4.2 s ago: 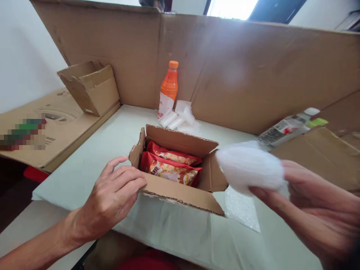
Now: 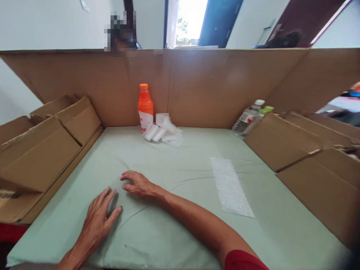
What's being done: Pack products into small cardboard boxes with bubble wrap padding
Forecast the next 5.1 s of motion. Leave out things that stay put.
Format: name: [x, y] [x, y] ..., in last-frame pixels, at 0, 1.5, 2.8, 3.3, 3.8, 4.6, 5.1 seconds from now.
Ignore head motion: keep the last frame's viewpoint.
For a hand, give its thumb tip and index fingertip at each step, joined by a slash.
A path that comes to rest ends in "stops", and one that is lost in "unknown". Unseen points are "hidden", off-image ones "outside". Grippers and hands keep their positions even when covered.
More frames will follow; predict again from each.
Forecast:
bubble wrap strip: [231, 186] [231, 186] [231, 186] [231, 186] [170, 130] [225, 183] [225, 183]
cardboard box of purple-white tissue packs: hidden [303, 136] [207, 190] [173, 168] [166, 161] [156, 162] [169, 150]
left hand: [118, 206]/[117, 192] [172, 174]/[174, 168] [165, 219]/[162, 190] [152, 187]/[146, 179] [149, 182]/[142, 175] [146, 180]/[136, 173] [155, 165]/[147, 158]
right hand: [125, 187]/[119, 180] [272, 134]/[284, 119] [253, 194]/[236, 187] [208, 179]/[199, 184] [176, 137]/[177, 133] [229, 170]/[227, 167] [189, 166]/[188, 156]

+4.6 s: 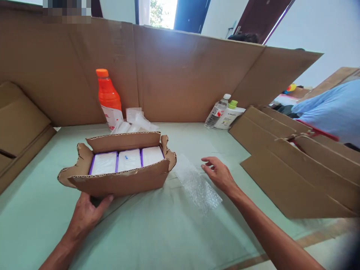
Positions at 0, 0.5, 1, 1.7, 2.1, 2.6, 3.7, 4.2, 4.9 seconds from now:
bubble wrap strip: [197, 184] [197, 184] [188, 176] [167, 231] [159, 224] [150, 220] [148, 224] [157, 234] [150, 132]
cardboard box of purple-white tissue packs: [123, 169] [136, 153] [153, 160] stops
left hand: [110, 192]/[100, 182] [120, 172]/[112, 163] [115, 214]/[118, 199] [134, 206]/[138, 187] [127, 199]/[134, 187] [127, 225]/[138, 212] [127, 225]/[135, 217] [125, 220]/[130, 204] [112, 142]/[115, 127]
right hand: [200, 166]/[198, 163] [161, 167]/[160, 155] [189, 194]/[184, 182] [184, 213]/[175, 204] [182, 200]/[174, 197] [170, 209]/[163, 203] [170, 218]/[163, 209] [180, 204]/[177, 201] [188, 127]/[178, 124]

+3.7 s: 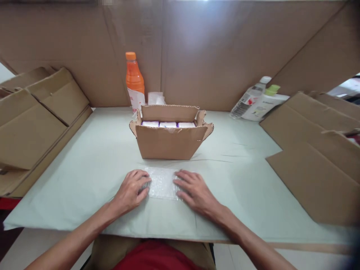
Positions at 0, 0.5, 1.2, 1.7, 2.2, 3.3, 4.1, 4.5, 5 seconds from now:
bubble wrap strip: [163, 183] [169, 191] [174, 102] [173, 123] [174, 118] [128, 141] [82, 96] [75, 90] [75, 90]
cardboard box of purple-white tissue packs: [170, 135] [170, 135] [170, 135] [170, 135] [170, 135] [135, 152] [88, 105] [83, 99] [87, 106]
left hand: [144, 186]/[151, 182] [143, 183]/[147, 172] [142, 108]/[144, 99] unknown
right hand: [181, 190]/[175, 183] [192, 181]/[189, 179] [211, 104]/[201, 103] [196, 126]/[193, 131] [175, 117]/[187, 129] [164, 146]/[163, 137] [102, 134]/[109, 116] [99, 124]/[106, 117] [98, 131]/[104, 124]

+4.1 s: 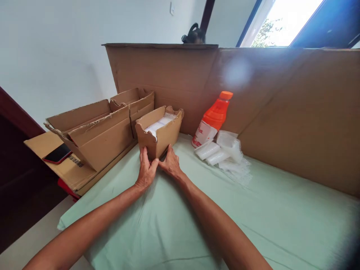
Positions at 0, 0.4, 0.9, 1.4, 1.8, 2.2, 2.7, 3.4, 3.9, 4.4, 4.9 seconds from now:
bubble wrap strip: [160, 124] [155, 115] [155, 115] hidden hidden hidden hidden hidden hidden hidden hidden
cardboard box of purple-white tissue packs: [160, 131] [155, 123] [154, 129] stops
cardboard box of maroon and blue pouches: hidden hidden hidden hidden hidden hidden hidden hidden outside outside [330, 253]
left hand: [156, 158]/[147, 145] [154, 150]/[150, 142] [152, 151]/[147, 144] [168, 183]/[165, 171] [191, 255]/[196, 230] outside/[263, 260] outside unknown
right hand: [156, 159]/[167, 143] [155, 147]/[162, 141] [153, 155]/[159, 148] [166, 232]/[173, 205] outside unknown

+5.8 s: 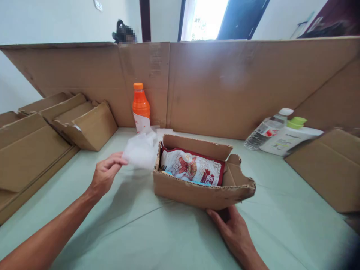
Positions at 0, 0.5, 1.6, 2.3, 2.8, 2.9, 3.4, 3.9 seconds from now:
cardboard box of maroon and blue pouches: [198, 174] [195, 172] [189, 169] [179, 169] stops
square bubble wrap sheet: [139, 152] [115, 211] [123, 237] [114, 244] [96, 240] [96, 239] [128, 268] [138, 264]
left hand: [122, 161]/[125, 165] [78, 257]/outside [123, 223]/[129, 208] [111, 228]/[109, 230] [69, 237]/[72, 205] [73, 237]/[75, 205] [101, 235]/[111, 214] [127, 253]/[138, 229]
right hand: [209, 208]/[214, 204] [204, 206]/[211, 201] [200, 199]/[206, 191] [207, 222]/[217, 202] [131, 232]/[133, 206] [129, 230]/[124, 212] [188, 262]/[185, 242] [177, 252]/[172, 234]

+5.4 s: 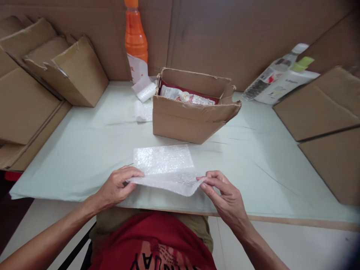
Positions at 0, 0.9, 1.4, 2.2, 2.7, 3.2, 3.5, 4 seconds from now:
square bubble wrap sheet: [165, 171] [165, 165] [169, 173] [155, 179] [155, 179] [155, 176] [155, 177] [154, 180]
left hand: [136, 179]/[145, 179] [142, 158]/[142, 152] [141, 162]/[144, 161] [134, 216]/[150, 196] [142, 193]/[146, 191] [144, 183]/[144, 188] [146, 196]/[156, 179] [146, 178]/[150, 162]
right hand: [202, 182]/[198, 183] [188, 159]/[188, 156] [196, 167]/[191, 160] [139, 220]/[135, 213] [165, 194]/[162, 178] [165, 206]/[157, 194] [165, 192]/[156, 186] [160, 178]/[161, 168]

